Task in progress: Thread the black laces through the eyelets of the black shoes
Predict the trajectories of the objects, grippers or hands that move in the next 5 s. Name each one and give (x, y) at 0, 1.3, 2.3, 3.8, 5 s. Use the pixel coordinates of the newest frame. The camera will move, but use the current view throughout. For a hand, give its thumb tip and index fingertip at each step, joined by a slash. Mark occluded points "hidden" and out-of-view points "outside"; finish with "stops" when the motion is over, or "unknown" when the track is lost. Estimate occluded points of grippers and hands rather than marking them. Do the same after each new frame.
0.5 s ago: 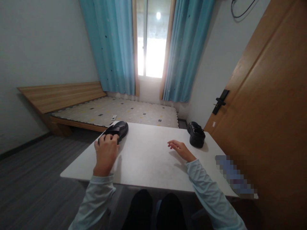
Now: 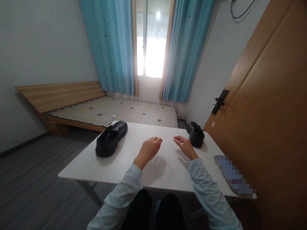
black lace-up shoe: (195, 135) (194, 135) (167, 144) (166, 150) (166, 150)
black shoelace: hidden hidden (168, 134) (166, 140) (166, 140)
right hand: (175, 140)/(173, 139) (192, 138)/(194, 134) (162, 155)/(164, 148) (168, 147)/(168, 141) (170, 145)/(167, 140)

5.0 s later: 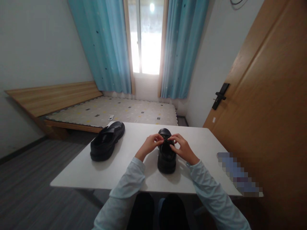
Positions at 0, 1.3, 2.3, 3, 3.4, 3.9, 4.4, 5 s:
left hand: (164, 142)/(163, 142) (160, 133)/(161, 136) (166, 140)/(164, 140) (164, 138)/(164, 139) (164, 137)/(164, 138) (168, 143)/(166, 138) stops
right hand: (171, 145)/(168, 141) (175, 147)/(173, 150) (170, 140)/(171, 140) (171, 138)/(172, 139) (172, 137)/(173, 139) (172, 137)/(174, 135) (173, 139)/(177, 135) (175, 138)/(177, 135)

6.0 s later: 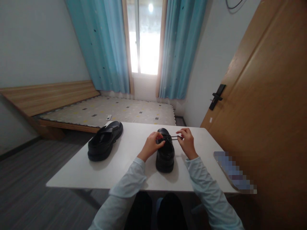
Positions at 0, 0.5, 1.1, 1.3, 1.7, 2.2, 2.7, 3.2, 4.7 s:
black shoelace: (171, 137) (169, 138) (170, 137) (171, 134) (171, 140) (164, 139) (164, 138) stops
left hand: (163, 142)/(162, 139) (164, 142)/(162, 140) (164, 142)/(165, 140) (164, 142)/(163, 138) (164, 141)/(162, 139) (164, 140)/(162, 140) (163, 138)/(162, 139) (163, 139)/(161, 136) (162, 136)/(161, 136)
right hand: (179, 136)/(176, 134) (172, 137)/(173, 139) (176, 135)/(178, 136) (184, 132)/(186, 133) (176, 136)/(177, 134) (168, 145)/(166, 134) stops

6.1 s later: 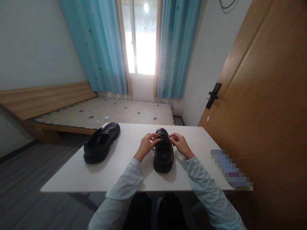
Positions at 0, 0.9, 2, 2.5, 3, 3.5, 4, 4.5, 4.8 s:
black shoelace: (164, 138) (167, 137) (171, 133) (169, 133) (163, 137) stops
right hand: (169, 138)/(168, 139) (168, 137)/(169, 139) (186, 128)/(186, 127) (175, 133)/(175, 132) (168, 141)/(168, 135) (166, 143)/(165, 134) unknown

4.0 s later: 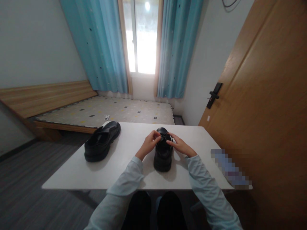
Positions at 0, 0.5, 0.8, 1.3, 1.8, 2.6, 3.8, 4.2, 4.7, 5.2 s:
left hand: (160, 137)/(159, 137) (160, 136)/(155, 136) (158, 137)/(156, 138) (154, 136)/(155, 137) (150, 131)/(148, 131) (151, 131)/(152, 130) (161, 142)/(163, 135) stops

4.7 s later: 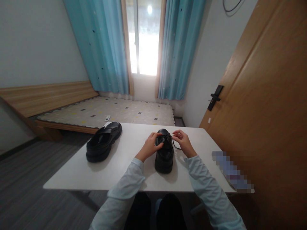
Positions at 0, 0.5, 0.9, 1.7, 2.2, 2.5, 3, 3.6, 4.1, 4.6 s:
black shoelace: (170, 137) (171, 137) (174, 135) (175, 133) (172, 138) (172, 138) (164, 136) stops
left hand: (162, 144)/(162, 136) (161, 144)/(162, 135) (161, 143)/(161, 135) (161, 143)/(161, 135) (161, 139)/(160, 135) (157, 136)/(157, 135) (159, 136)/(159, 136) (158, 134)/(158, 135) (160, 138)/(159, 135) (157, 134)/(155, 134)
right hand: (171, 137)/(173, 134) (177, 134)/(178, 132) (187, 130)/(188, 128) (192, 129)/(195, 127) (180, 132)/(181, 130) (169, 143)/(170, 132) (166, 146)/(167, 133) stops

